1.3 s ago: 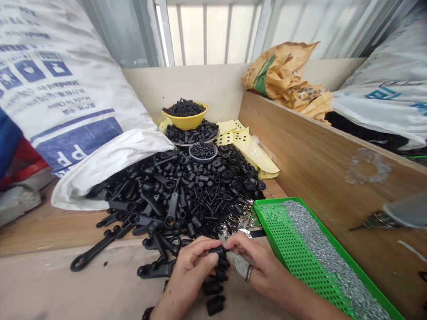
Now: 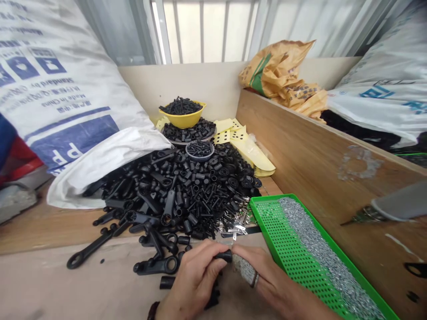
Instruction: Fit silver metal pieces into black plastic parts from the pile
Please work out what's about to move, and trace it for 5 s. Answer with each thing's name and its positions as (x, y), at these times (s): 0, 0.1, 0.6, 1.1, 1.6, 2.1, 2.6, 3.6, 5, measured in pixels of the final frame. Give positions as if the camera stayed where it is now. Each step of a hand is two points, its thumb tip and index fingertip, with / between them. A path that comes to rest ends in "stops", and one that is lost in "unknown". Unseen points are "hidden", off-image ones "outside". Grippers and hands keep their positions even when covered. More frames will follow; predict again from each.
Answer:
black plastic cylinder: (224, 257) (224, 257) (223, 242) (220, 245) (219, 248) (218, 250) (218, 250) hidden hidden
black plastic cylinder: hidden hidden hidden hidden hidden hidden (192, 254) (218, 240) hidden
left hand: (223, 259)/(233, 255) (224, 260)/(234, 256) (213, 248)/(221, 226) (210, 234)/(209, 239) (205, 226)/(202, 232) (195, 259)/(197, 266) (188, 276)/(197, 279) (217, 246)/(227, 247) (222, 252)/(224, 246)
right hand: (243, 267)/(218, 261) (241, 268)/(218, 261) (238, 247)/(239, 261) (248, 253)/(235, 256) (224, 243)/(216, 244) (252, 238)/(235, 237) (228, 236)/(218, 238) (234, 249)/(235, 251) unknown

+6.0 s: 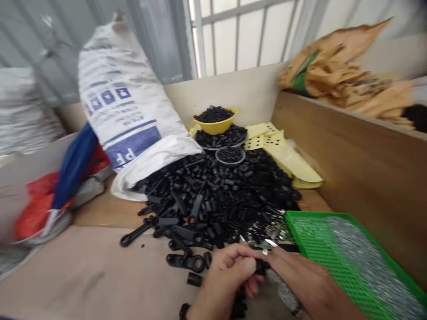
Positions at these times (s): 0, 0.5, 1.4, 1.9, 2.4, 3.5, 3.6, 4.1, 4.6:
black plastic cylinder: (260, 267) (262, 263) (264, 266) (264, 267) (257, 262) (238, 263) (242, 263) (247, 256) (247, 256)
left hand: (257, 259)/(260, 259) (261, 256)/(261, 258) (262, 260)/(262, 260) (259, 272)/(272, 267) (255, 263)/(263, 261) (239, 266)/(245, 264) (240, 270)/(249, 268) (229, 264)/(235, 264) (222, 256)/(230, 257)
right hand: (278, 285)/(267, 280) (287, 288)/(269, 279) (292, 292)/(270, 284) (281, 276)/(266, 282) (271, 275)/(261, 281) (275, 283)/(249, 275) (272, 286)/(247, 279) (273, 268)/(245, 252) (254, 250)/(243, 248)

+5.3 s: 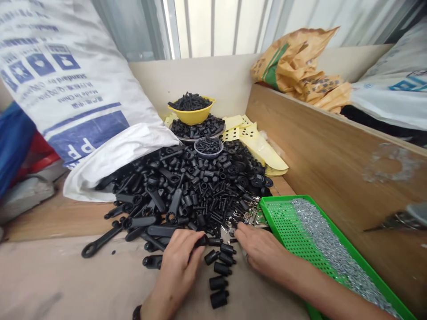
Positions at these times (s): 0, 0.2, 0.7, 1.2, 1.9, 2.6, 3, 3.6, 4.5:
black plastic cylinder: (201, 241) (215, 253) (232, 251) (217, 238) (216, 239) (216, 240) (221, 245) (228, 254) (235, 260)
left hand: (201, 245)/(207, 236) (221, 255)/(227, 249) (236, 256)/(241, 248) (220, 243)/(224, 235) (215, 242)/(218, 234) (216, 243)/(219, 236) (221, 251)/(225, 241) (228, 259)/(236, 253) (235, 263)/(246, 260)
right hand: (257, 248)/(242, 246) (265, 258)/(240, 248) (246, 248)/(242, 245) (256, 241)/(241, 241) (247, 229)/(243, 232) (241, 229)/(236, 227) (255, 230)/(243, 228) (250, 262)/(240, 265) (255, 276)/(247, 280)

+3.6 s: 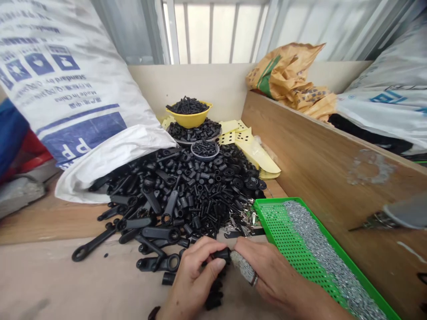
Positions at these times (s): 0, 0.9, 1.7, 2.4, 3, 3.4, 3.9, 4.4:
black plastic cylinder: (222, 255) (230, 261) (232, 243) (232, 239) (228, 242) stops
black plastic cylinder: hidden hidden hidden hidden hidden hidden (218, 241) (226, 256)
left hand: (223, 260)/(230, 253) (229, 263)/(240, 260) (231, 247)/(240, 244) (237, 244)/(233, 241) (208, 240)/(221, 238) (191, 217)/(197, 223) (213, 247)/(224, 240) (222, 262)/(232, 258)
right hand: (244, 263)/(234, 266) (249, 277)/(240, 281) (259, 252)/(236, 243) (243, 237)/(236, 239) (252, 254)/(238, 257) (250, 246)/(248, 254) (239, 246)/(234, 255) (237, 258)/(236, 278)

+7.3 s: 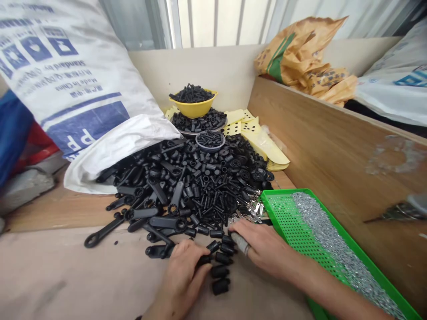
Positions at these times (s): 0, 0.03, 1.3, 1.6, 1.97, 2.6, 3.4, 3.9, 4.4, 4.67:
black plastic cylinder: (204, 260) (204, 261) (214, 250) (219, 252) (227, 254) (222, 258) hidden hidden hidden hidden
left hand: (207, 262)/(211, 260) (206, 262)/(211, 261) (216, 254)/(223, 250) (222, 255)/(227, 250) (219, 260)/(232, 251) (226, 262)/(230, 257) (200, 247)/(206, 244) (200, 246)/(205, 240) (202, 252)/(209, 243) (203, 255)/(209, 246)
right hand: (249, 242)/(230, 239) (249, 239)/(231, 236) (239, 249)/(226, 254) (238, 257)/(227, 264) (233, 258)/(236, 273) (246, 272)/(231, 268) (229, 231)/(214, 230) (229, 248)/(215, 251) (217, 247)/(216, 261) (217, 249)/(221, 262)

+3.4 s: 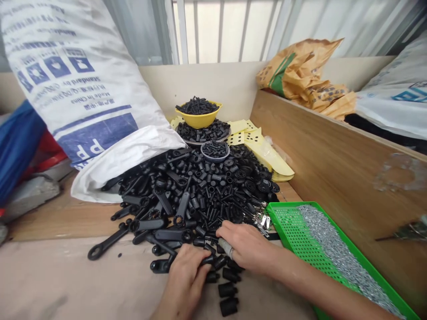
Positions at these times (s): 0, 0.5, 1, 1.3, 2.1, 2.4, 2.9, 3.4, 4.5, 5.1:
black plastic cylinder: (207, 260) (208, 257) (213, 262) (215, 265) (217, 272) (223, 275) (221, 274) (221, 279) stops
left hand: (208, 261)/(214, 258) (209, 260)/(213, 253) (211, 267)/(219, 258) (213, 271)/(219, 261) (221, 277)/(225, 270) (216, 282)/(226, 272) (223, 279)/(228, 273) (223, 282)/(229, 276) (224, 282)/(231, 275) (220, 282)/(231, 273)
right hand: (237, 245)/(222, 243) (238, 263)/(223, 265) (226, 262)/(226, 277) (226, 264)/(231, 278) (236, 287)/(230, 294) (234, 283)/(243, 299) unknown

